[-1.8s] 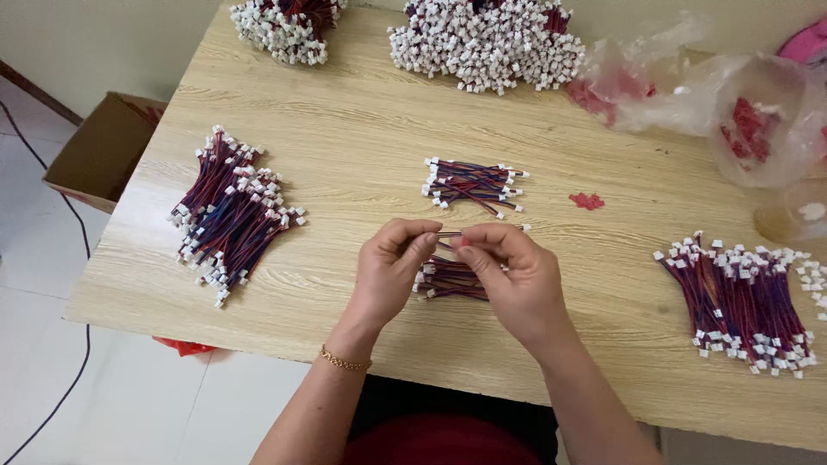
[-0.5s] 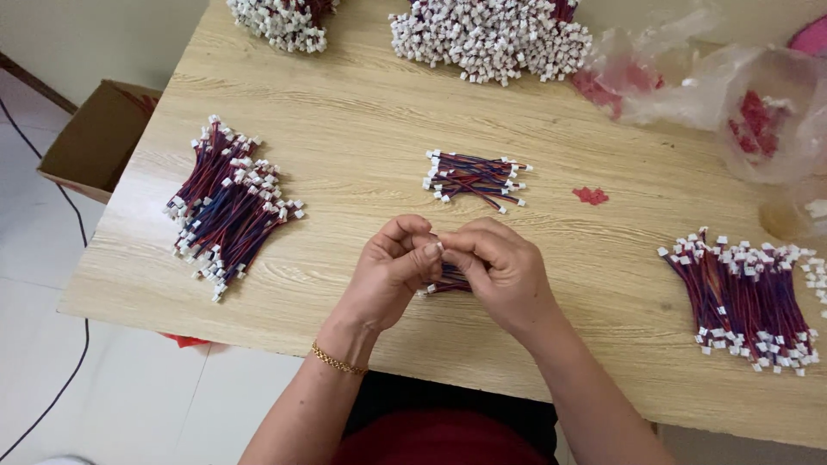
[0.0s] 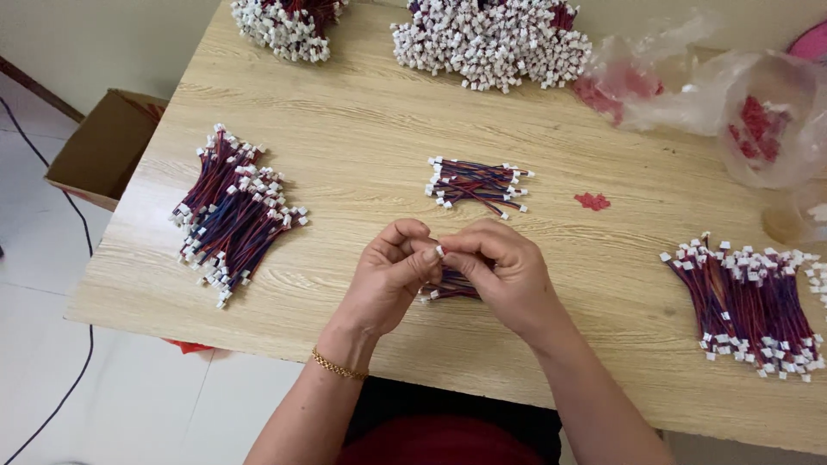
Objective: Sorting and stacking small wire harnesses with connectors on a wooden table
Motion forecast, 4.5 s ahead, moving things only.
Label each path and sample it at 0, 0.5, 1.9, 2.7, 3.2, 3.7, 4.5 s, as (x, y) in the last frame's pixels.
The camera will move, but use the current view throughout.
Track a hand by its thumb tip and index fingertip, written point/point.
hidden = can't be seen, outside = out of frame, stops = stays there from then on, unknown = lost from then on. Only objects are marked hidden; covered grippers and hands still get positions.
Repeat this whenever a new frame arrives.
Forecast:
red and blue wire harness with white connectors: hidden hidden hidden hidden (436, 205) (453, 225) (462, 234)
left hand: (434, 251)/(426, 233) (438, 257)/(428, 234) (445, 263)/(439, 242) (445, 187)/(447, 177) (387, 190)/(392, 187) (420, 213)/(423, 212) (428, 219)/(425, 206)
right hand: (444, 251)/(438, 243) (444, 261)/(442, 249) (434, 278)/(433, 266) (615, 215)/(616, 206) (573, 198)/(578, 199) (471, 244)/(469, 229) (443, 233)/(447, 207)

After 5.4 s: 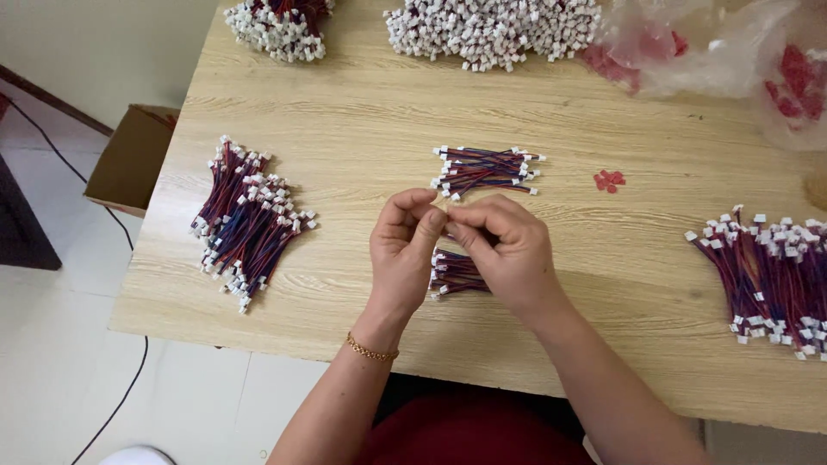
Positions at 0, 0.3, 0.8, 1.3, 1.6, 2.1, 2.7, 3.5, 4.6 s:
red and blue wire harness with white connectors: (476, 229) (471, 231) (471, 245) hidden hidden hidden hidden hidden hidden
red and blue wire harness with white connectors: hidden hidden hidden hidden hidden hidden (481, 150) (486, 192) (489, 209)
small red plastic clip: hidden hidden hidden hidden hidden hidden (628, 201) (576, 200) (470, 203)
left hand: (438, 211)/(431, 193) (442, 218)/(434, 196) (449, 236)/(450, 220) (464, 202)/(459, 192) (457, 193)/(452, 179) (452, 160)/(451, 143) (443, 152)/(442, 141) (438, 202)/(441, 194) (463, 210)/(458, 186)
right hand: (445, 221)/(443, 212) (457, 230)/(451, 222) (451, 249)/(450, 240) (608, 214)/(607, 201) (620, 196)/(625, 187) (618, 184)/(625, 185) (636, 201)/(637, 192) (576, 203)/(580, 189) (473, 208)/(469, 198)

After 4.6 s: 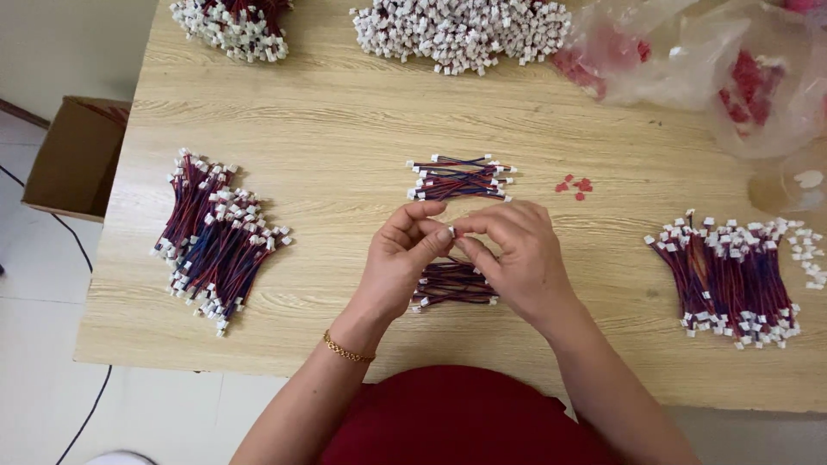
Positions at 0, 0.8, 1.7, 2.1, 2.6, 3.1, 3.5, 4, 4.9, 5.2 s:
red and blue wire harness with white connectors: (473, 234) (476, 265) hidden hidden hidden hidden hidden hidden hidden hidden
red and blue wire harness with white connectors: hidden hidden (461, 167) (464, 128) (465, 201) (467, 228) (474, 225) (469, 230) (473, 237) (478, 240)
left hand: (447, 231)/(440, 206) (454, 276)/(458, 250) (440, 166)/(443, 160) (432, 139)/(433, 128) (416, 206)/(417, 197) (434, 226)/(437, 214) (431, 229)/(435, 217) (433, 232)/(438, 219) (444, 234)/(450, 224) (455, 237)/(453, 219)
right hand: (459, 237)/(455, 228) (452, 274)/(456, 267) (580, 208)/(587, 199) (583, 196)/(588, 192) (557, 190)/(565, 188) (494, 237)/(491, 232) (476, 237)/(473, 249) (480, 247)/(473, 229) (471, 261)/(471, 239) (475, 252)/(482, 232)

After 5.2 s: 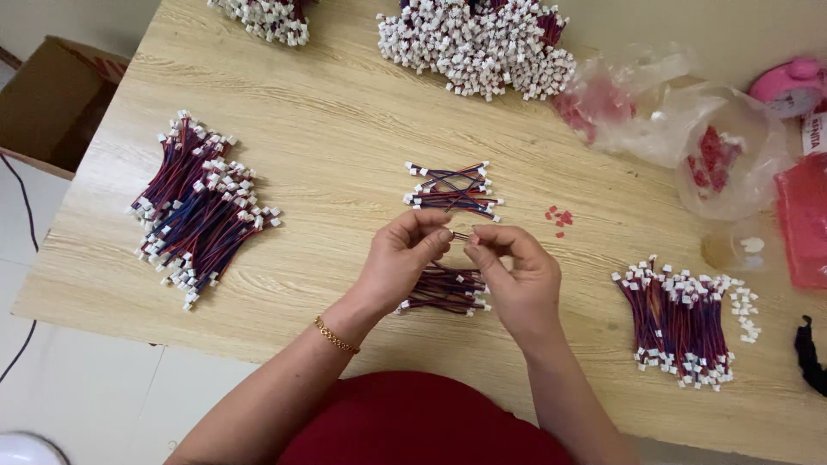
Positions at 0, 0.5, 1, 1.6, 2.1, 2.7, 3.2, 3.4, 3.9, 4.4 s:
red and blue wire harness with white connectors: (470, 239) (478, 244) (483, 246) (476, 261) (451, 268) hidden hidden hidden hidden hidden
red and blue wire harness with white connectors: hidden hidden hidden hidden hidden (466, 171) (465, 196) (467, 214) (471, 229) (474, 229)
left hand: (447, 234)/(448, 217) (453, 239)/(450, 216) (458, 239)/(456, 217) (452, 259)/(453, 233) (413, 201)/(415, 191) (436, 172)/(443, 158) (434, 195)/(432, 185) (430, 206)/(434, 198) (434, 221)/(438, 213) (440, 221)/(442, 213)
right hand: (468, 248)/(477, 230) (454, 248)/(459, 232) (460, 245)/(463, 227) (451, 262)/(450, 250) (452, 259)/(448, 247) (565, 247)/(575, 239) (578, 234)/(578, 237) (579, 240)/(581, 236) (549, 215)/(559, 218) (547, 226)/(557, 223)

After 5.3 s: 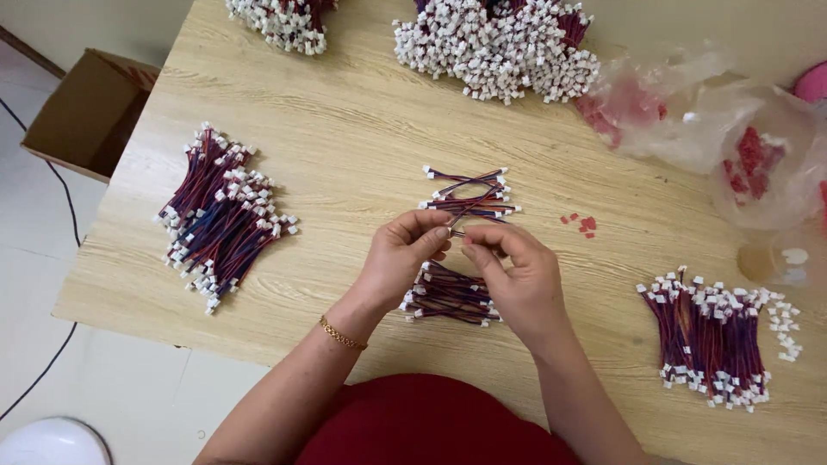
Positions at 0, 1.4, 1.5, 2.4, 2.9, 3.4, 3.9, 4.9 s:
red and blue wire harness with white connectors: (476, 238) (485, 251) (486, 251) (458, 283) (472, 261) stops
red and blue wire harness with white connectors: hidden hidden hidden hidden hidden (483, 216) (479, 217) (479, 237)
small red plastic clip: hidden hidden hidden hidden hidden hidden (549, 219) (456, 236)
left hand: (446, 230)/(448, 217) (454, 241)/(454, 223) (454, 240)/(455, 223) (437, 286)/(442, 271) (458, 247)/(449, 231) (446, 225)/(446, 214) (440, 214)/(441, 213) (446, 222)/(442, 215)
right hand: (463, 245)/(465, 230) (464, 249)/(460, 238) (467, 246)/(462, 234) (440, 291)/(439, 281) (580, 248)/(588, 241) (577, 223)/(582, 227) (550, 237)/(551, 223) (453, 239)/(458, 232)

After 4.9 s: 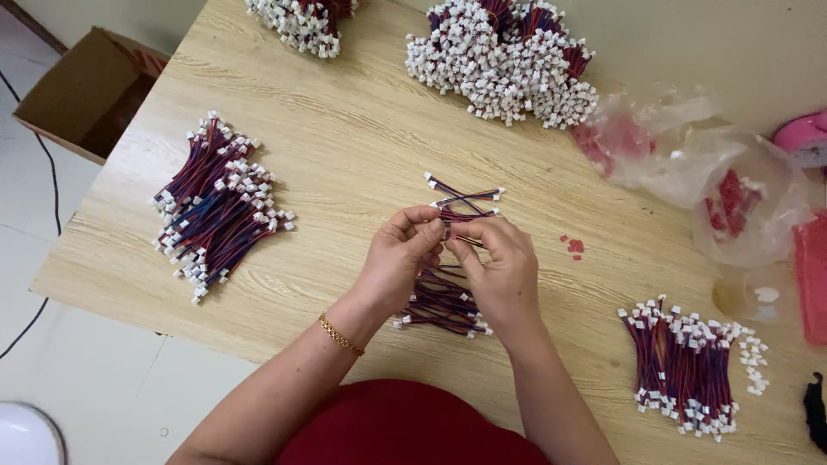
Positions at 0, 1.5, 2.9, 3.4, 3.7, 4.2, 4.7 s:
red and blue wire harness with white connectors: (470, 240) (473, 247) (464, 266) (468, 275) stops
left hand: (440, 223)/(437, 217) (440, 219)/(438, 213) (440, 253)/(443, 234) (434, 234)/(431, 226) (443, 203)/(440, 192) (437, 190)/(439, 183) (439, 193)/(442, 179)
right hand: (447, 238)/(452, 231) (454, 240)/(456, 227) (438, 258)/(443, 244) (568, 243)/(581, 233) (568, 237)/(575, 237) (580, 242)/(590, 236) (572, 230)/(574, 228)

